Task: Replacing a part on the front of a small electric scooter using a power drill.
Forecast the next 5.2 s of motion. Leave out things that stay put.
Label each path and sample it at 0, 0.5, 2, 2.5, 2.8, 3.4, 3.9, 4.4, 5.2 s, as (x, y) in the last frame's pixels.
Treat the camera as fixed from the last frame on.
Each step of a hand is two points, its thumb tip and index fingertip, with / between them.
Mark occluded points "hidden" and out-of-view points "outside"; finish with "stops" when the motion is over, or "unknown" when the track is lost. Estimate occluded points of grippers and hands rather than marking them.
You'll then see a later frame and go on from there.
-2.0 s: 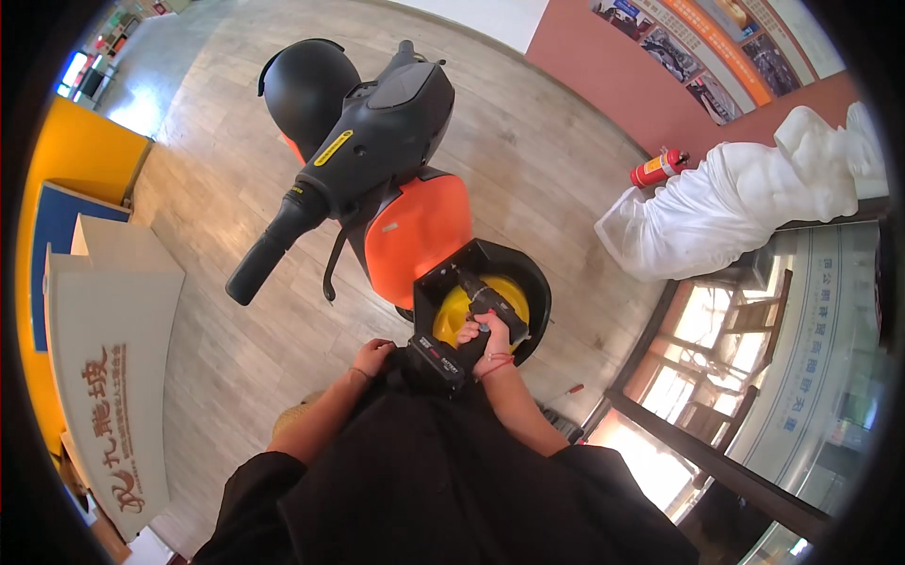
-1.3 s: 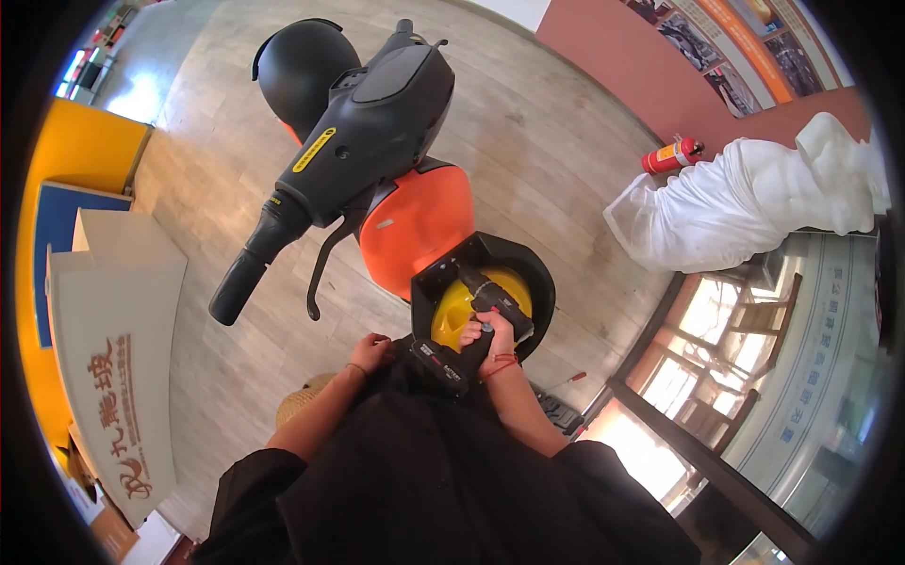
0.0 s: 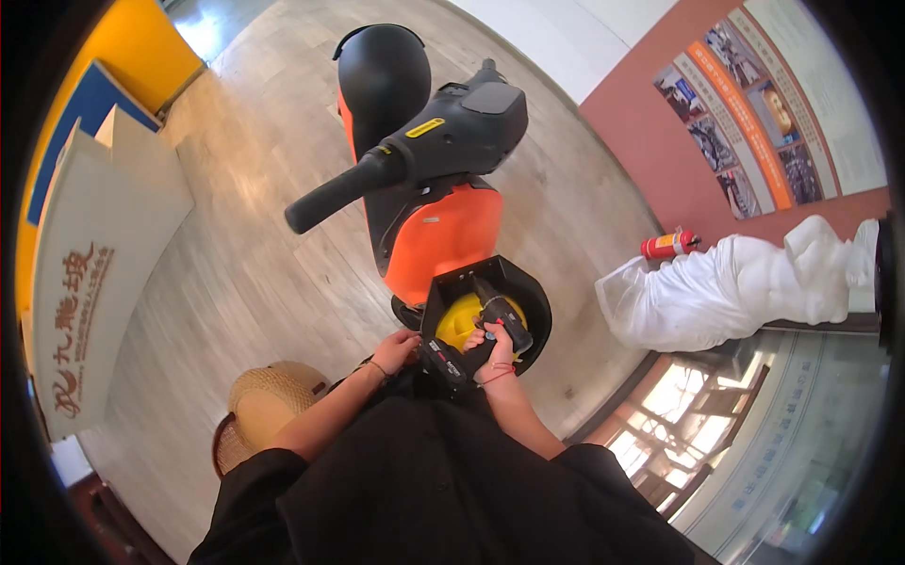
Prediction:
black cordless power drill: (502, 315) (510, 315) (591, 465) (578, 483) (560, 480) (573, 440) (561, 399) (453, 331) (279, 203)
black drill battery pack: (444, 363) (469, 368) (557, 497) hidden hidden hidden hidden hidden hidden
left hand: (417, 338)/(421, 338) (434, 346)/(437, 352) (393, 337)/(382, 340) (421, 341)/(416, 342) (416, 348)/(410, 350) (377, 476)/(377, 478) (418, 495)/(423, 495) (338, 474)/(343, 473) (332, 432)/(340, 429)
right hand: (486, 324)/(478, 321) (501, 326)/(490, 323) (581, 470)/(579, 473) (562, 485)/(559, 485) (544, 485)/(544, 485) (577, 437)/(577, 438) (553, 414)/(556, 410) (511, 388)/(516, 384) (295, 215)/(298, 213)

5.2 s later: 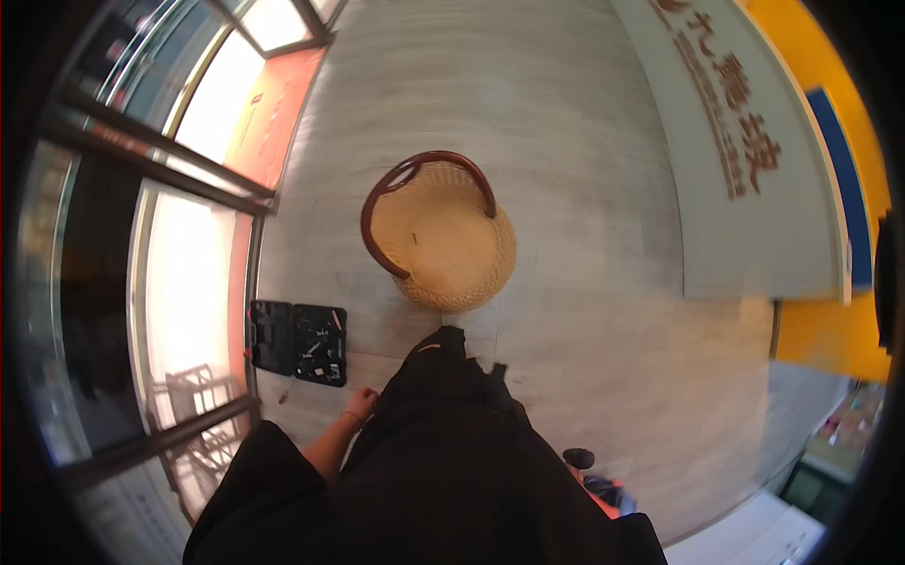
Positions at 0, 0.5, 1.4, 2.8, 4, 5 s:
black cordless power drill: (578, 460) (594, 297) (484, 220) (510, 284) (564, 342) (555, 338)
black drill battery pack: hidden hidden (511, 242) (560, 282) (558, 324) (536, 325)
left hand: (383, 393)/(381, 394) (397, 375)/(402, 377) (406, 237)/(396, 227) (492, 323)/(500, 313) (545, 353)/(545, 342) (539, 347)/(542, 341)
right hand: (558, 467)/(558, 467) (587, 319)/(589, 316) (498, 232)/(499, 232) (535, 283)/(537, 281) (571, 338)/(556, 338) (557, 334)/(545, 335)

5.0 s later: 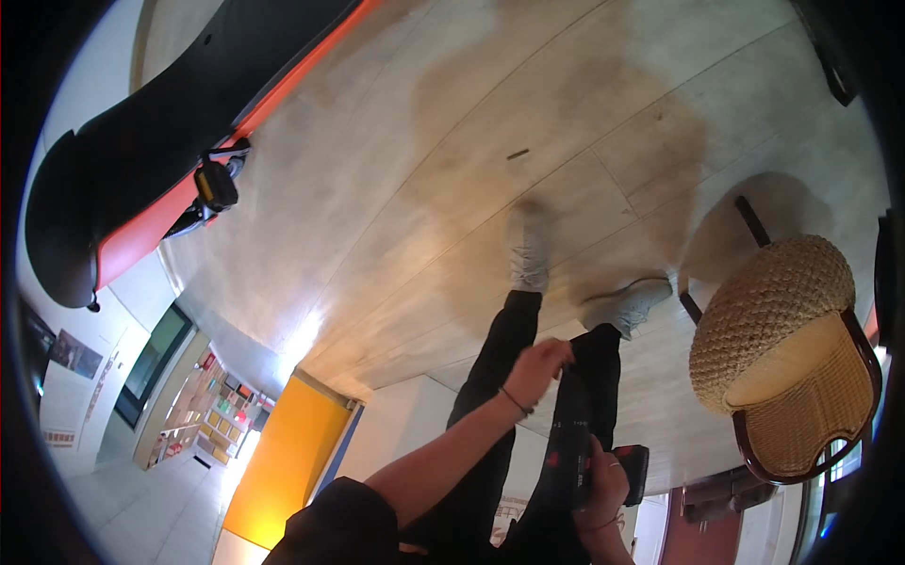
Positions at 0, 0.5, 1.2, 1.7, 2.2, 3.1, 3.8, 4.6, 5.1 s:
black cordless power drill: (570, 445) (593, 436) (629, 446) (654, 513) outside hidden hidden hidden hidden
black drill battery pack: (631, 473) (603, 486) (561, 502) (619, 562) hidden hidden hidden hidden hidden
small metal driver bit: (518, 154) (518, 154) (570, 349) hidden hidden hidden hidden hidden hidden
left hand: (561, 345)/(562, 356) (511, 178)/(502, 177) (565, 337)/(561, 339) (599, 511)/(589, 512) (682, 525)/(676, 505) unknown
right hand: (577, 465)/(593, 440) (577, 460)/(599, 435) (613, 475)/(603, 485) (643, 546)/(640, 547) unknown

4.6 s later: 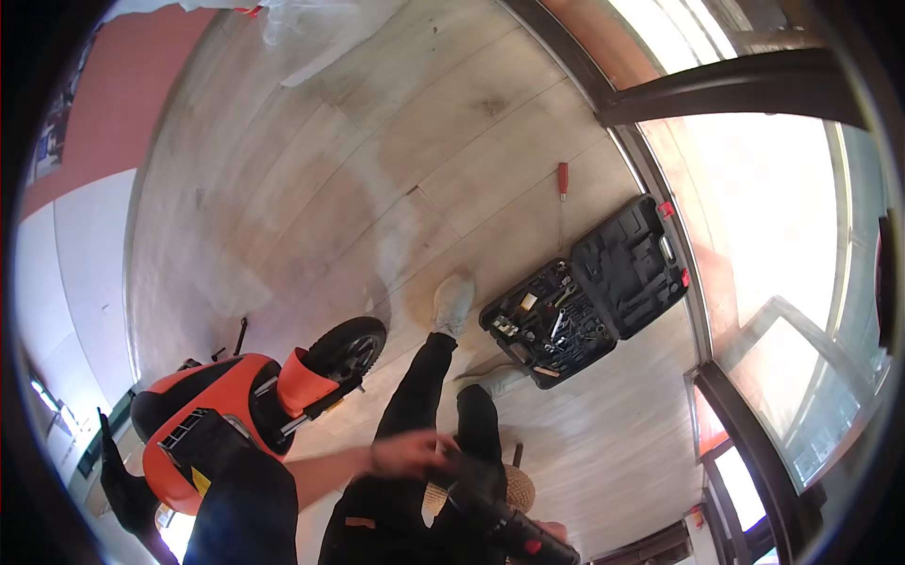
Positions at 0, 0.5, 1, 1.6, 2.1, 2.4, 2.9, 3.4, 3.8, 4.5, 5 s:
black cordless power drill: (512, 530) (573, 422) (576, 349) (588, 335) stops
black drill battery pack: (447, 468) (487, 355) (549, 298) (551, 302) (555, 307) (607, 383) (612, 376) stops
red-handled screwdriver: (563, 186) (563, 186) (563, 186) (563, 186) (548, 184) (538, 196) (516, 219) (542, 332) (557, 326) (565, 341) (565, 341)
left hand: (437, 461)/(450, 450) (482, 356)/(488, 341) (546, 305)/(539, 287) (528, 249)/(527, 242) (540, 208)/(547, 204) (524, 221)/(530, 220) (508, 225)/(516, 212) (525, 328)/(529, 323) (554, 356)/(560, 349) (460, 472)/(461, 453) (458, 459)/(459, 454)
right hand: (508, 542)/(507, 520) (561, 436)/(556, 439) (579, 357)/(573, 355) (574, 347)/(588, 338) (549, 310)/(571, 299) (605, 376)/(621, 376) (612, 370)/(626, 373) (594, 284)/(595, 278) (589, 270)/(589, 265) (596, 269)/(596, 261) (595, 286)/(597, 279)

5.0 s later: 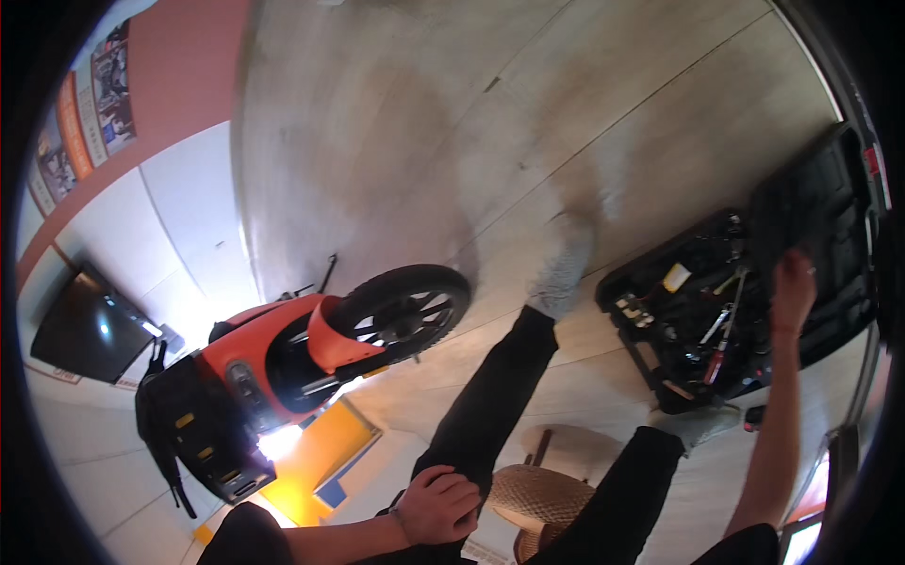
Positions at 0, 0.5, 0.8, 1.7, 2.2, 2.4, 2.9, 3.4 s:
left hand: (472, 508)/(476, 502) (473, 508)/(469, 502) (447, 475)/(449, 465) (315, 282)/(326, 287) (290, 209)/(302, 211) (253, 182)/(262, 178) (253, 212)/(259, 212) (211, 147)/(217, 144)
right hand: (779, 267)/(783, 255) (709, 365)/(710, 365) (704, 410)/(715, 401) outside (257, 15)/(271, 4) (235, 59)/(246, 51) (268, 25)/(276, 19) (240, 59)/(247, 52)

